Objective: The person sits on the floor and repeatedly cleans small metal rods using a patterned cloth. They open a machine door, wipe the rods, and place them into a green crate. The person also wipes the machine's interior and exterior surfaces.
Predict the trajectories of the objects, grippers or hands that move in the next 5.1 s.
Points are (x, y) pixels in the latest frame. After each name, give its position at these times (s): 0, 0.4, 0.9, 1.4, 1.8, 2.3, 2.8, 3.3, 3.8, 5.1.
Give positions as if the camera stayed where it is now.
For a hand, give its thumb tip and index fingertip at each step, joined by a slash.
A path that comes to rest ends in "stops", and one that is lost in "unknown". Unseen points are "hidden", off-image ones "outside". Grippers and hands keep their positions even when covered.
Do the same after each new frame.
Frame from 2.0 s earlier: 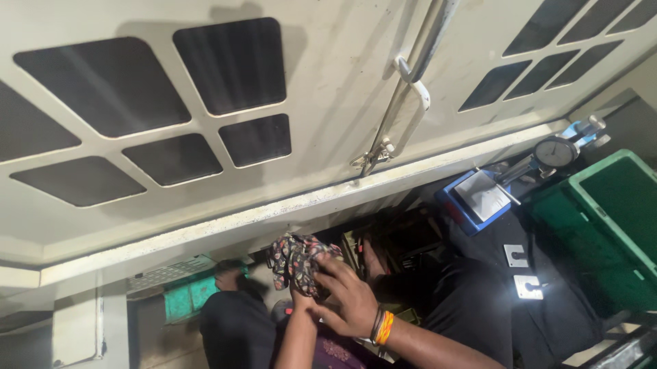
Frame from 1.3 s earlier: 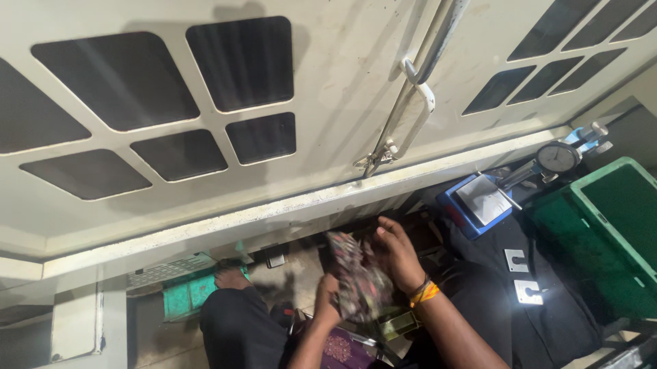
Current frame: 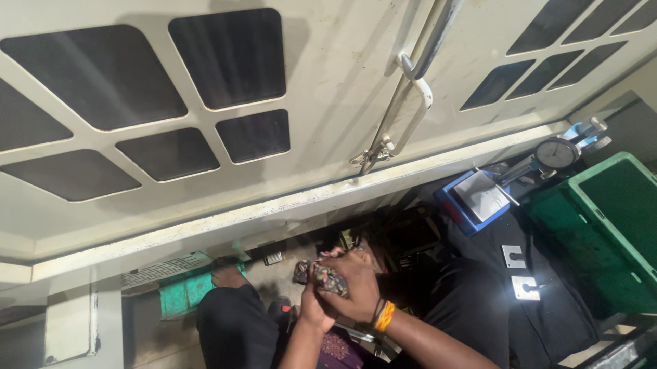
dark floral patterned cloth: (322, 277) (306, 265) (311, 280) (319, 292) (321, 299) (310, 296) (315, 296) (309, 295) (322, 292) (323, 283)
left hand: (315, 267)/(337, 254) (296, 263)/(305, 253) (306, 279)/(306, 267) (312, 284)/(312, 276) (312, 282)/(316, 274) (296, 268)/(310, 265) (298, 271)/(317, 257) (295, 267)/(313, 255) (315, 262)/(335, 253) (315, 264)/(335, 254)
right hand: (324, 292)/(323, 262) (310, 298)/(322, 246) (322, 309)/(333, 254) (329, 323)/(331, 269) (332, 330)/(333, 273) (346, 342)/(328, 284) (345, 332)/(331, 280) (344, 315)/(332, 270) (334, 327)/(338, 309) (324, 315)/(328, 255)

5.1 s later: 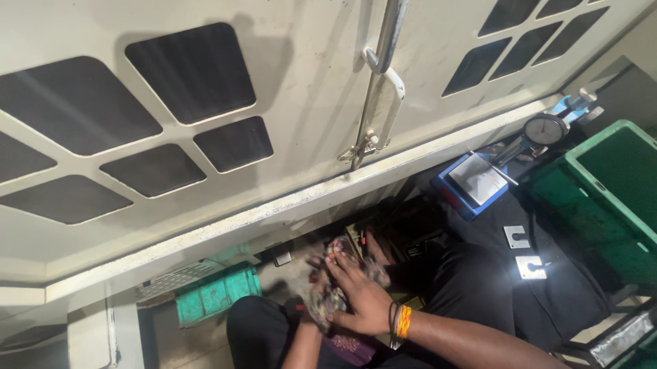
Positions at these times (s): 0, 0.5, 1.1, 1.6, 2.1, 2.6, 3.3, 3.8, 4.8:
dark floral patterned cloth: (330, 285) (326, 282) (332, 305) (348, 251) (328, 294) (314, 284) (322, 289) (336, 307) (351, 261)
left hand: (321, 266)/(340, 254) (313, 269)/(333, 255) (324, 293)/(340, 273) (365, 324)/(385, 311) (309, 279)/(341, 267) (306, 276)/(315, 262) (305, 278)/(322, 265) (304, 280)/(321, 266) (329, 237)/(345, 232)
right hand: (332, 317)/(331, 257) (340, 310)/(341, 250) (344, 305)/(335, 278) (361, 268)/(365, 244) (345, 315)/(336, 303) (339, 325)/(316, 282) (324, 317)/(319, 269) (344, 343)/(331, 293) (347, 284)/(343, 253)

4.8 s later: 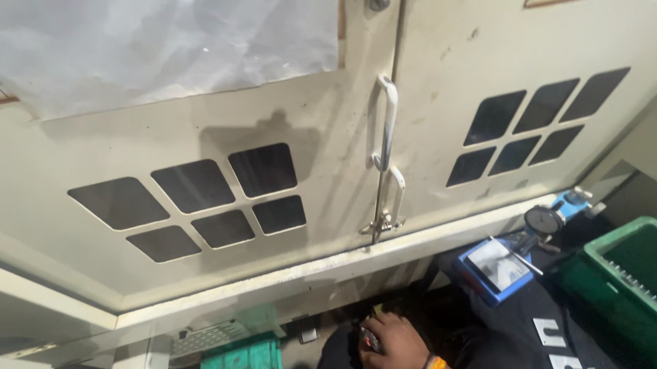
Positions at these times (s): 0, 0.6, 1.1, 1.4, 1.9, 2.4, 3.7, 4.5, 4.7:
dark floral patterned cloth: (371, 338) (364, 328) (352, 329) (354, 329) stops
left hand: (352, 313)/(368, 310) (354, 317)/(370, 316) (337, 321)/(353, 314) (340, 323)/(355, 316) (341, 323)/(358, 315) stops
right hand: (364, 357)/(363, 326) (365, 348)/(351, 314) (355, 346)/(351, 313) (358, 347)/(353, 311) stops

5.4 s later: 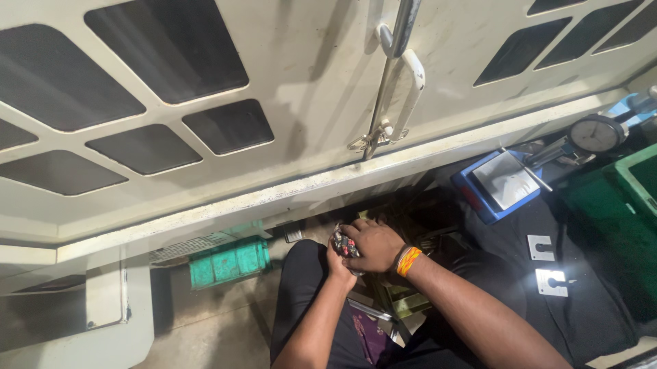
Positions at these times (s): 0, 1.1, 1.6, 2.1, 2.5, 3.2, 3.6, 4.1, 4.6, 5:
left hand: (333, 234)/(349, 228) (332, 235)/(351, 230) (334, 230)/(351, 226) (334, 229)/(352, 224) (336, 230)/(352, 224) (335, 230)/(352, 227) (331, 230)/(351, 227) (332, 230)/(353, 227) (340, 229)/(353, 224) (346, 231)/(365, 227)
right hand: (348, 265)/(344, 226) (348, 265)/(342, 229) (349, 265)/(342, 229) (350, 265)/(342, 229) (351, 265)/(345, 233) (350, 265)/(345, 229) (350, 265)/(342, 234) (351, 265)/(342, 235) (354, 271)/(345, 239) (357, 278)/(342, 235)

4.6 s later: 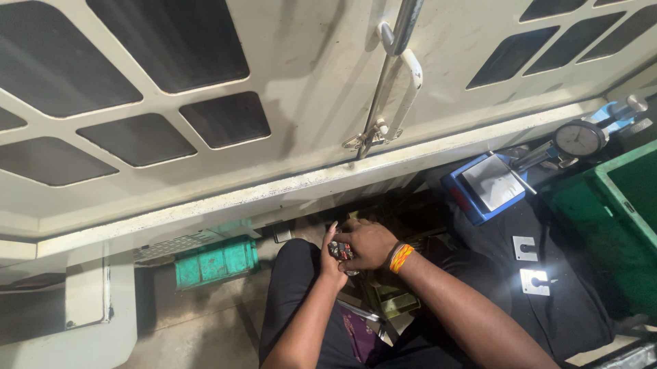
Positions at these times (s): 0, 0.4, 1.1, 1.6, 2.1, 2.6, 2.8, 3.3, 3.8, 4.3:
dark floral patterned cloth: (341, 250) (343, 252) (375, 298) (365, 288) (328, 241) (329, 245) (328, 244) (329, 241) (353, 157) (416, 111)
left hand: (330, 229)/(342, 223) (336, 231)/(354, 227) (361, 275)/(380, 262) (358, 281)/(385, 267) (325, 226)/(336, 226) (339, 230)/(345, 229) (339, 231)/(345, 230) (343, 228)/(344, 234) (381, 170)/(358, 153) (450, 119)/(429, 62)
right hand: (344, 269)/(335, 238) (347, 277)/(332, 234) (357, 307)/(318, 266) (360, 277)/(329, 231) (344, 266)/(346, 221) (348, 273)/(357, 235) (348, 273)/(358, 236) (348, 269)/(352, 233) (355, 247)/(360, 217) (407, 262)/(406, 229)

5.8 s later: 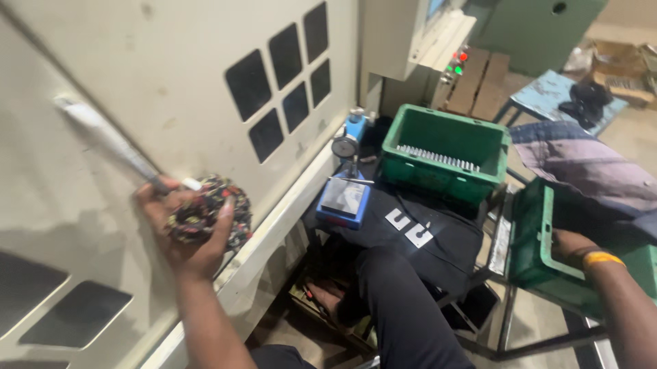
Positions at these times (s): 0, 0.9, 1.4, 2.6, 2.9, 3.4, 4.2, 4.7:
dark floral patterned cloth: (210, 213) (191, 217) (180, 211) (195, 213) (198, 216) (198, 215) (115, 285) outside
cream sliding machine door with windows: (26, 200) (26, 200) (26, 200) (26, 200) (26, 200) (26, 200) outside outside
small metal rod: hidden (527, 136) (288, 308) (279, 299) (287, 288) (293, 280) (303, 281) (305, 284)
left hand: (231, 209)/(191, 196) (214, 206)/(180, 197) (198, 199)/(162, 191) (209, 198)/(183, 196) (210, 202)/(188, 199) (217, 197)/(165, 186) (138, 265)/(83, 264) outside
right hand: (534, 246)/(531, 234) (533, 135)/(511, 140) (301, 320)/(282, 313) (286, 296)/(279, 289) (284, 295)/(280, 281) (297, 258)/(293, 262) (306, 257)/(302, 262) (310, 256)/(305, 263)

